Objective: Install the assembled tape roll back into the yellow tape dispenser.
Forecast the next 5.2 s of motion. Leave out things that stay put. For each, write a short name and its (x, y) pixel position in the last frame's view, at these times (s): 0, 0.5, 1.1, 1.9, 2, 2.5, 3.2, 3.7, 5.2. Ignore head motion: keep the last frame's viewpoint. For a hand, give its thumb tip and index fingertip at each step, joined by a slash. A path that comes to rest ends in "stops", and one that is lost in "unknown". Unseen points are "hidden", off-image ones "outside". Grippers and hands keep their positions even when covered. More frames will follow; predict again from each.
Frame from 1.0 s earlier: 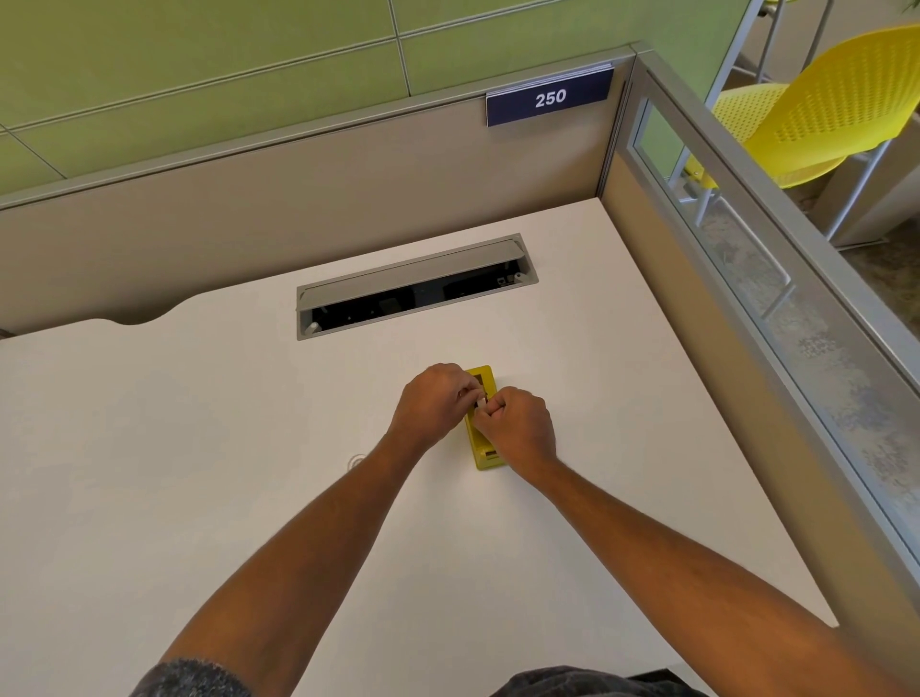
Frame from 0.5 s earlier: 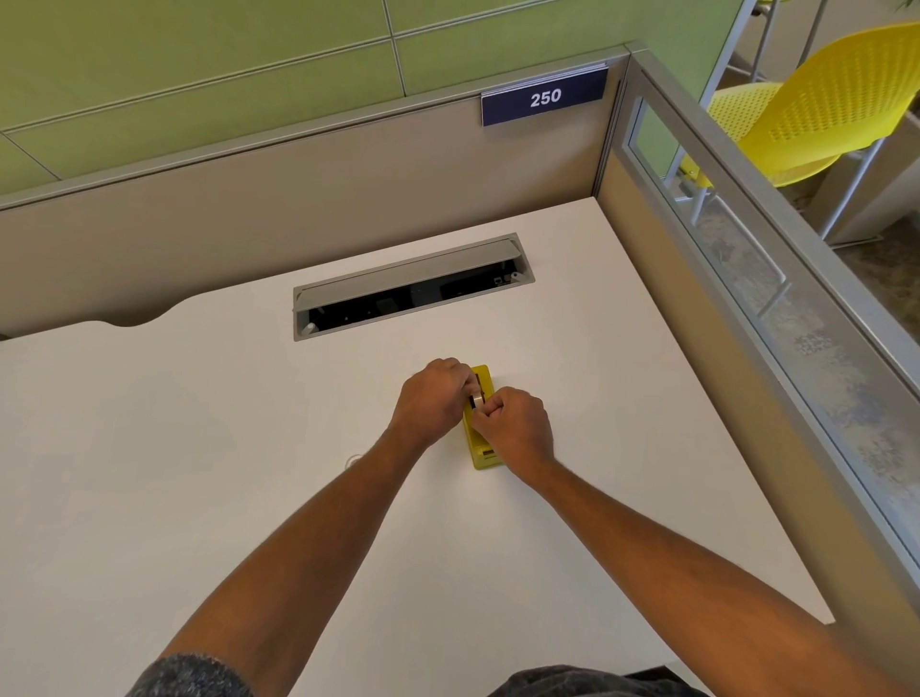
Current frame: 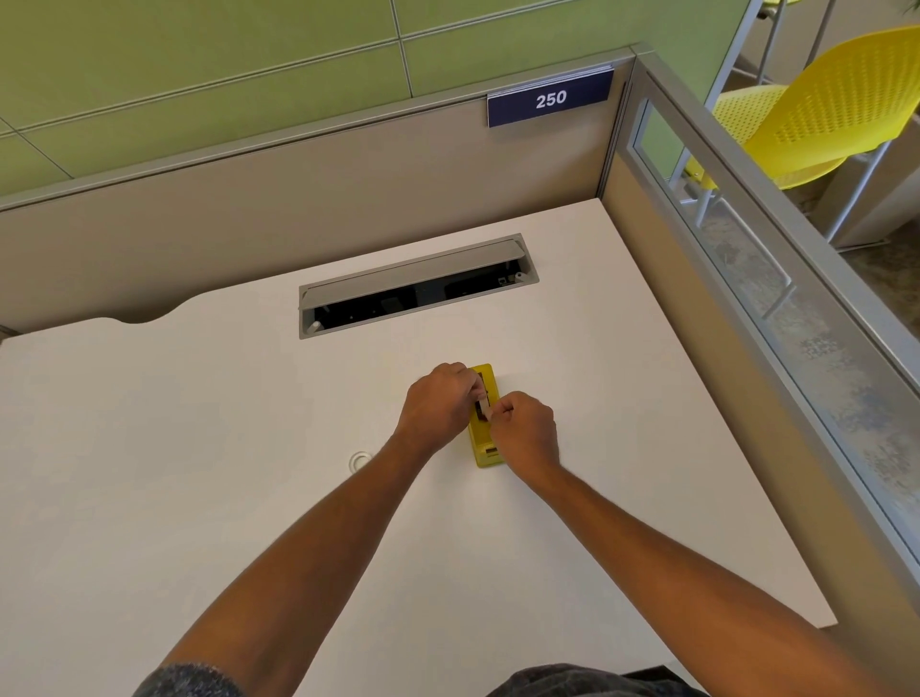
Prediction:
left hand: (472, 386)/(474, 393) (475, 400)/(474, 408) (474, 434)/(485, 427) (481, 459)/(489, 445) (482, 459)/(487, 445) (489, 466)/(494, 445) (478, 457)/(494, 445) (490, 448)/(500, 456) (494, 454)/(497, 451)
right hand: (496, 405)/(493, 419) (496, 417)/(488, 419) (489, 420)/(491, 422) (494, 434)/(493, 440) (495, 437)/(494, 444) (496, 450)/(494, 460) (500, 461)/(496, 466) stops

